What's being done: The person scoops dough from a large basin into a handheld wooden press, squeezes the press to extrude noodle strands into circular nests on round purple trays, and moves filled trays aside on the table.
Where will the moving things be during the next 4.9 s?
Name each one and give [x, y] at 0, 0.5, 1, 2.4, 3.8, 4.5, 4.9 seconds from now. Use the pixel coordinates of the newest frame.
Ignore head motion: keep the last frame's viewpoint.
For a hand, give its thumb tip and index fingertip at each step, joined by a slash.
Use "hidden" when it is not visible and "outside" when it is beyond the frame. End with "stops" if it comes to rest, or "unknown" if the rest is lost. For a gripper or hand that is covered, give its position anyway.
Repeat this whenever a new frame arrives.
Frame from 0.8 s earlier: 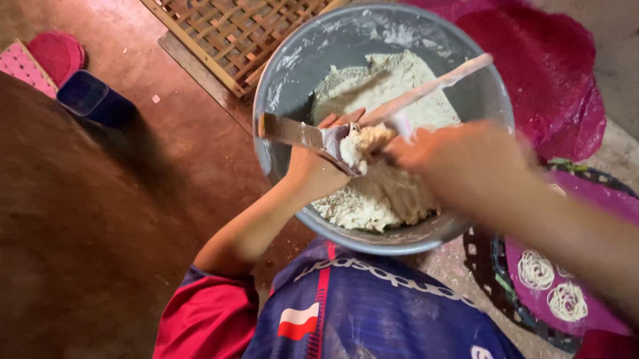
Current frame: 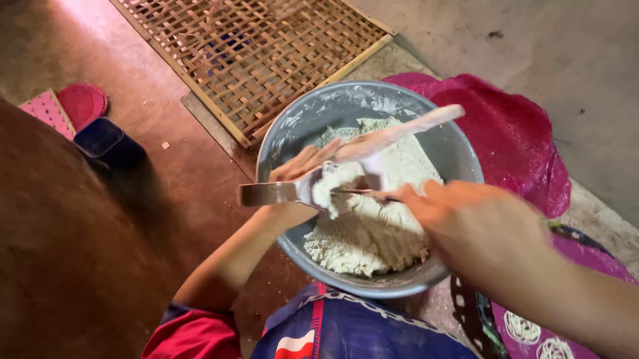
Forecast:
handheld wooden noodle press: [329, 184] [324, 150] [321, 132] [567, 318] outside [596, 356] [593, 344]
metal spoon: [367, 193] [372, 171] [367, 184] [350, 246] stops
left hand: [331, 186]/[340, 155] [323, 155]/[319, 116] [328, 145]/[298, 91] [527, 327]/[539, 303] [565, 263]/[590, 280] [543, 252]/[560, 272] [542, 261]/[568, 282]
right hand: [431, 221]/[405, 198] [381, 192]/[375, 166] [370, 193]/[369, 172] outside outside outside outside

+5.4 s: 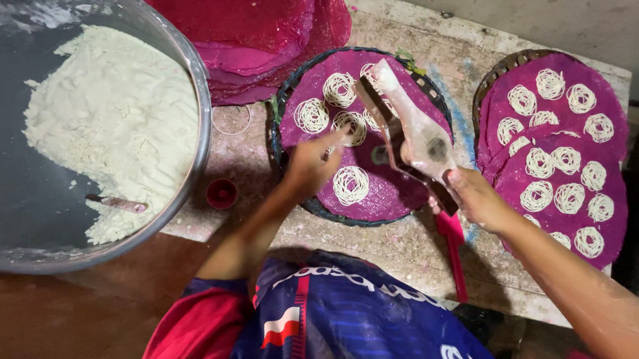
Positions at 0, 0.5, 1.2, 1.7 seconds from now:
handheld wooden noodle press: [417, 138] [409, 131] [422, 126] [417, 120]
left hand: [342, 146]/[346, 123] [335, 59]/[359, 77] [352, 59]/[373, 76] [373, 107]/[388, 116]
right hand: [452, 169]/[430, 190] [443, 156]/[437, 175] [455, 148]/[459, 174] [449, 147]/[444, 155]

